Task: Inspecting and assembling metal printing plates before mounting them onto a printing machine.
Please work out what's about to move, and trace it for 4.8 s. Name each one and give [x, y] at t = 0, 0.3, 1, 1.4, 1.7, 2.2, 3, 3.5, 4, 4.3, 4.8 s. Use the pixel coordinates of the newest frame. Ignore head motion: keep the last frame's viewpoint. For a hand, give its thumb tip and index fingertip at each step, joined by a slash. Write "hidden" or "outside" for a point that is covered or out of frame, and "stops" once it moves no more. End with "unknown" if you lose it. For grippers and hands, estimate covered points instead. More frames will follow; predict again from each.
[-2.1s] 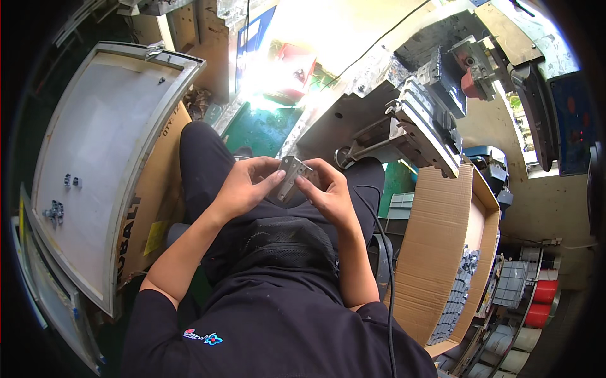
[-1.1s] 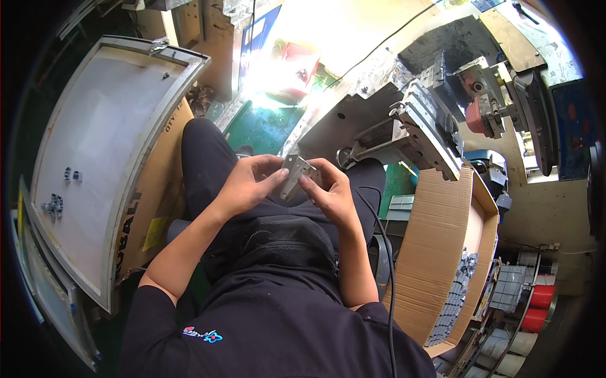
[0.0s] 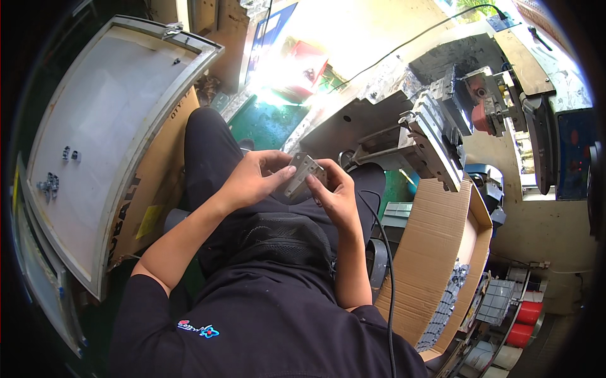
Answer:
metal plate with holes: [302, 174] [302, 174] [301, 172] [302, 172] [302, 173] [301, 172] [300, 169] [301, 169] [300, 160] [299, 160] [306, 171]
left hand: [292, 171]/[295, 164] [293, 171]/[295, 165] [291, 168]/[293, 163] [292, 167]/[293, 162] [292, 167]/[293, 162] [292, 167]/[294, 162] [291, 166]/[293, 160] [289, 164]/[293, 159] [292, 156]/[297, 151] [291, 157]/[295, 150] [295, 166]/[301, 155]
right hand: [306, 179]/[307, 170] [307, 178]/[308, 170] [309, 178]/[309, 170] [310, 178]/[309, 170] [310, 178]/[309, 170] [309, 177]/[309, 170] [322, 168]/[318, 156] [313, 172]/[307, 161] [309, 174]/[298, 175] [311, 172]/[287, 177] [315, 171]/[300, 168]

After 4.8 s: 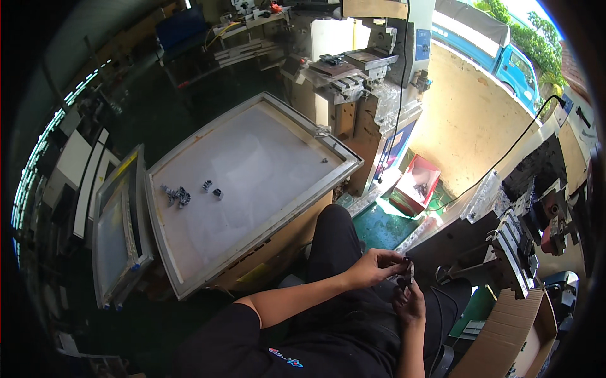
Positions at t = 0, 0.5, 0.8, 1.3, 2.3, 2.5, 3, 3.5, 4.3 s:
metal plate with holes: [408, 275] [414, 268] [412, 265] [437, 259] [562, 255] [563, 259] [548, 298] [504, 296] [560, 261]
thin metal blade strip: hidden [396, 240] [395, 238] [396, 245] [414, 249] [421, 259] [442, 266] [438, 254] [437, 256]
left hand: [401, 269]/[408, 261] [396, 248]/[396, 242] [395, 244]/[395, 240] [398, 250]/[399, 246] [410, 252]/[410, 251] [423, 259]/[423, 258] [439, 267]/[439, 266] [435, 257]/[435, 257] [434, 259]/[434, 260]
right hand: [415, 277]/[403, 272] [416, 272]/[412, 270] [417, 269]/[413, 271] [438, 260]/[437, 245] unknown

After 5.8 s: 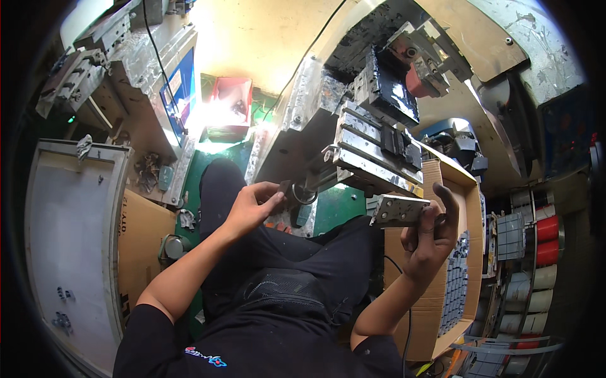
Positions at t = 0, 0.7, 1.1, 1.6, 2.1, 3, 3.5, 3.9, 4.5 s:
metal plate with holes: [400, 212] [403, 201] [369, 188] [363, 175] [365, 183] [331, 189] [348, 163] [366, 147] [397, 54]
thin metal blade strip: [284, 190] [286, 187] [269, 175] [277, 141] [98, 152] hidden hidden hidden hidden
left hand: [282, 196]/[282, 191] [282, 195]/[283, 190] [268, 179]/[272, 181] [266, 154]/[266, 144] [101, 158]/[98, 156] [211, 194]/[193, 180] [282, 201]/[281, 175] [341, 148]/[343, 133] [384, 53]/[381, 48]
right hand: [428, 208]/[434, 189] [424, 202]/[427, 182] [384, 198]/[381, 180] [382, 186]/[392, 172] [384, 192]/[384, 179] [350, 194]/[349, 182] [363, 168]/[365, 157] [387, 161]/[395, 146] [443, 167]/[449, 162]

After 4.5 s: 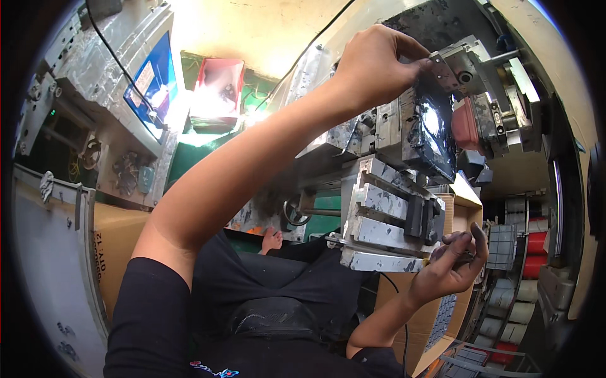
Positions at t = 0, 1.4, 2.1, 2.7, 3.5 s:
metal plate with holes: [443, 73] [433, 80] [404, 202] [422, 275] [393, 261]
left hand: [428, 68]/[421, 57] [427, 76]/[427, 66] [354, 202]/[355, 187] [382, 302]/[418, 291] [374, 276]/[406, 266]
right hand: [465, 235]/[473, 228] [473, 255]/[478, 244] [403, 219]/[467, 195] [385, 259]/[420, 234] [399, 270]/[424, 252]

